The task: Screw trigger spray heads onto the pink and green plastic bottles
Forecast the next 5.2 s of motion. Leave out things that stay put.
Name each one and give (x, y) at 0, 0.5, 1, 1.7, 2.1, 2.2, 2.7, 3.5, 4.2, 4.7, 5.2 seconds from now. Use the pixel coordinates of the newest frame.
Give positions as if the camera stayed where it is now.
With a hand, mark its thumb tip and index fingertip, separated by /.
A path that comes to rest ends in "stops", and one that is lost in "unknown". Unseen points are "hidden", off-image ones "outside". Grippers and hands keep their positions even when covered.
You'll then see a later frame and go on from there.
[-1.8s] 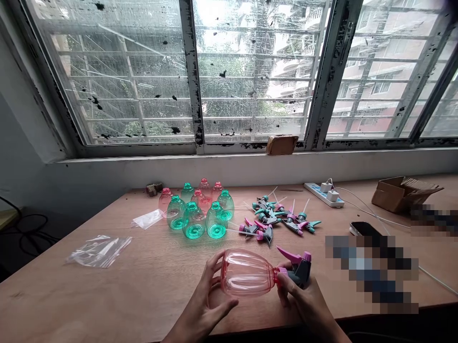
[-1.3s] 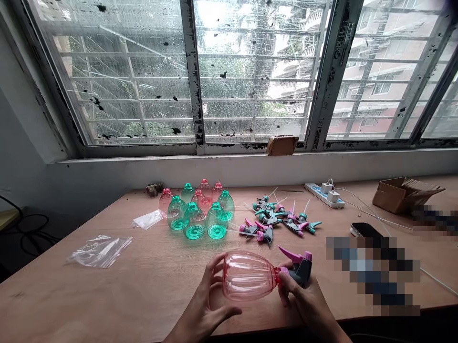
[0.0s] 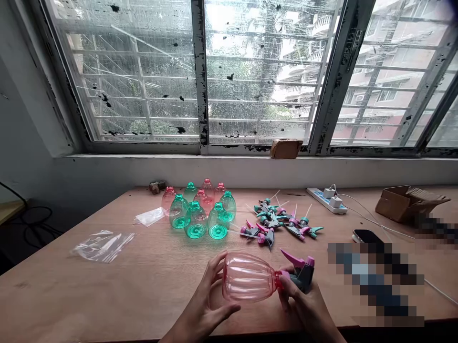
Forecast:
left hand: (240, 304)/(229, 253) (236, 298)/(227, 251) (237, 301)/(227, 252) (233, 295)/(226, 251) (234, 292)/(226, 250) (237, 298)/(227, 251) (239, 300)/(228, 251) (238, 305)/(227, 252) (236, 294)/(226, 249) (232, 289)/(227, 252) (240, 307)/(227, 252)

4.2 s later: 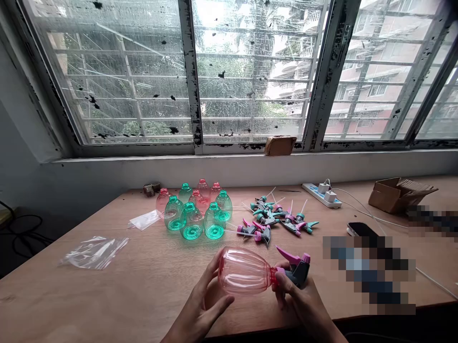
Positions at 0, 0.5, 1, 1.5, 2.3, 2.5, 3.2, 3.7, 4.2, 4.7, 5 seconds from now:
left hand: (232, 295)/(222, 250) (228, 290)/(223, 253) (236, 308)/(222, 253) (237, 308)/(225, 254) (231, 305)/(223, 255) (232, 304)/(221, 253) (225, 289)/(221, 253) (234, 302)/(225, 254) (234, 304)/(224, 253) (235, 302)/(224, 253) (233, 298)/(225, 252)

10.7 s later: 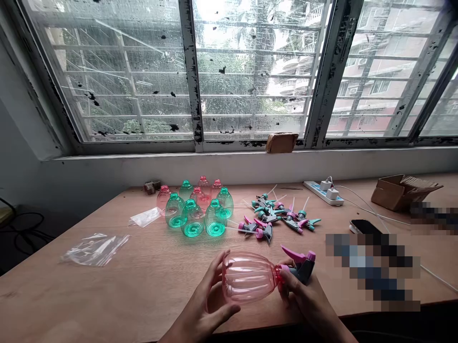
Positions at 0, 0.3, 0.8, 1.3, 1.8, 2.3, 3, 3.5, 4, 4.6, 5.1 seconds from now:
pink plastic bottle: (249, 276) (249, 275) (249, 273) (250, 275) (250, 276) (250, 274) (249, 276) (250, 278) (248, 281) (250, 283) (252, 289)
left hand: (237, 304)/(228, 252) (231, 299)/(224, 252) (232, 297)/(222, 248) (232, 298)/(226, 251) (236, 300)/(227, 251) (231, 294)/(226, 251) (232, 302)/(225, 254) (234, 309)/(224, 252) (234, 314)/(221, 251) (230, 304)/(229, 257) (239, 331)/(227, 257)
right hand: (279, 266)/(279, 270) (280, 267)/(280, 271) (280, 266)/(279, 270) (281, 267)/(278, 270) (282, 266)/(280, 268) (282, 266)/(279, 268) (281, 268)/(278, 271) (281, 269)/(279, 273) (281, 271)/(279, 276) (282, 273)/(279, 279) (287, 273)/(281, 279)

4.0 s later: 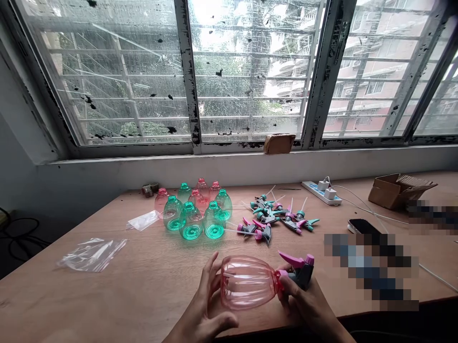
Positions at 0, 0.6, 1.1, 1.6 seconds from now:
pink plastic bottle: (248, 283) (249, 286) (252, 291) (254, 294)
left hand: (233, 318)/(220, 253) (229, 307)/(228, 260) (238, 335)/(226, 259) (243, 336)/(225, 261)
right hand: (280, 273)/(278, 277) (281, 274)/(278, 280) (286, 275)/(281, 281) (293, 272)/(293, 289)

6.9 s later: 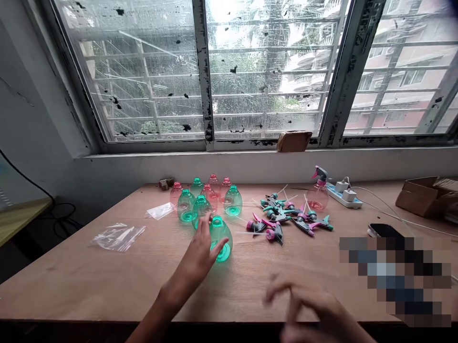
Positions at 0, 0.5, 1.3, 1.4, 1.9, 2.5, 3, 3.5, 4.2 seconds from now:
green plastic bottle: (220, 239) (248, 268) (229, 254) (229, 254) (226, 255) (244, 268) (254, 267) (254, 272) (258, 274)
green and grey trigger spray head: hidden (281, 217) (319, 267) (320, 269) (315, 271) (309, 275) (304, 271) (304, 282) (306, 281)
left hand: (225, 236)/(216, 212) (254, 297)/(240, 243) (213, 249)/(220, 242) (215, 248)/(221, 242) (202, 244)/(213, 235) (221, 252)/(226, 241) (247, 289)/(235, 241) (244, 277)/(235, 244) (246, 287)/(236, 247)
right hand: outside (284, 220)/(266, 210) (314, 253)/(303, 254) (313, 255)/(306, 255) (311, 260)/(304, 257) (304, 268)/(296, 260) (287, 269)/(288, 256) (289, 280)/(287, 270) (287, 282)/(286, 268)

